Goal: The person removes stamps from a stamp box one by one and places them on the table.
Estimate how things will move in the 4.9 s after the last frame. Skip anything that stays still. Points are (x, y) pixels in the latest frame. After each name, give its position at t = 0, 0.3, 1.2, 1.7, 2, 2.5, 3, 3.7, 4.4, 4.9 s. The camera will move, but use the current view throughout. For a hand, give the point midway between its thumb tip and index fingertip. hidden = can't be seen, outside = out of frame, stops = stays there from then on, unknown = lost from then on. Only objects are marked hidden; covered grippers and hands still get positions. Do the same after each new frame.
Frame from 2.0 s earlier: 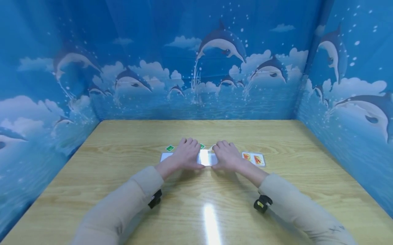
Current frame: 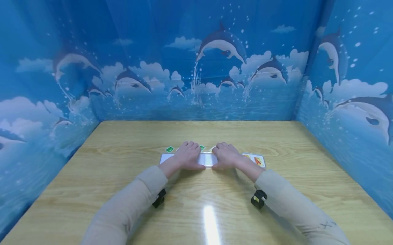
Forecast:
left hand: (202, 159) (202, 159) (202, 160) (202, 159) (201, 160) (201, 160) (202, 160) (206, 154) (221, 153) (234, 154)
right hand: (212, 161) (212, 161) (213, 161) (213, 161) (214, 161) (214, 161) (215, 161) (220, 155) (238, 149) (250, 150)

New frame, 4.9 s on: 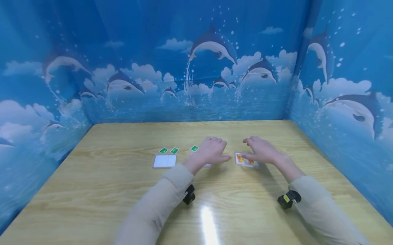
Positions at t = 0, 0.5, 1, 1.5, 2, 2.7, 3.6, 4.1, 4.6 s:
left hand: (227, 153) (235, 154) (239, 159) (237, 162) stops
right hand: (243, 149) (248, 154) (248, 159) (247, 161) (245, 162) (244, 162) (245, 160) (251, 157) (258, 158)

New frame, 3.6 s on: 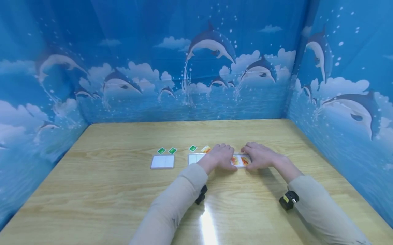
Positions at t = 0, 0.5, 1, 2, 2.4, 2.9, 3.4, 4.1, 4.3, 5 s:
clear plastic lid: (240, 160) (243, 158) (250, 159) (245, 179) stops
right hand: (243, 160) (250, 157) (256, 158) (250, 180) (249, 182) (249, 171) (250, 154) (250, 150) (248, 152) (245, 160)

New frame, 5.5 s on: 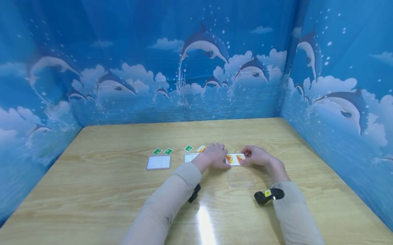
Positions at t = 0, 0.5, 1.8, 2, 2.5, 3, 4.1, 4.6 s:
red and orange stamp: (240, 159) (241, 158) (243, 154) (244, 151) (242, 147) (240, 148) stops
right hand: (240, 159) (241, 158) (248, 152) (248, 149) (246, 146) (245, 146) stops

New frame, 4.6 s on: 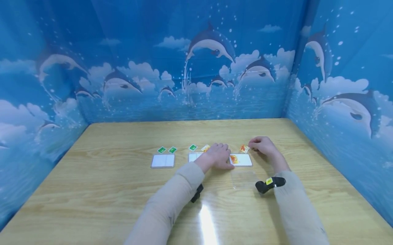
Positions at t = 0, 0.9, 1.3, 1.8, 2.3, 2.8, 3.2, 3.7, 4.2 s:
yellow and orange stamp: (235, 159) (235, 159) (235, 159) (235, 159) (234, 159) (235, 158) (236, 158) (238, 158) (240, 152)
right hand: (249, 144) (242, 145) (237, 150) (234, 155) (234, 158) (235, 157) (238, 155) (241, 154) (243, 150)

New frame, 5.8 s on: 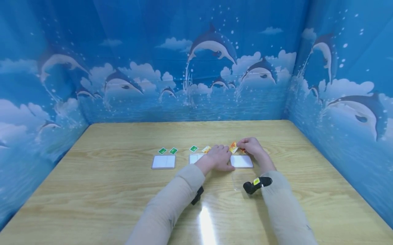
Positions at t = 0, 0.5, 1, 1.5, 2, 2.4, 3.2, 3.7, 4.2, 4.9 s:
left hand: (232, 162) (232, 161) (232, 162) (232, 162) (232, 162) (229, 162) (228, 152) (230, 157) (234, 173) (238, 184)
right hand: (237, 145) (237, 146) (236, 146) (235, 147) (235, 148) (236, 144) (243, 142) (245, 157) (247, 172) (250, 183)

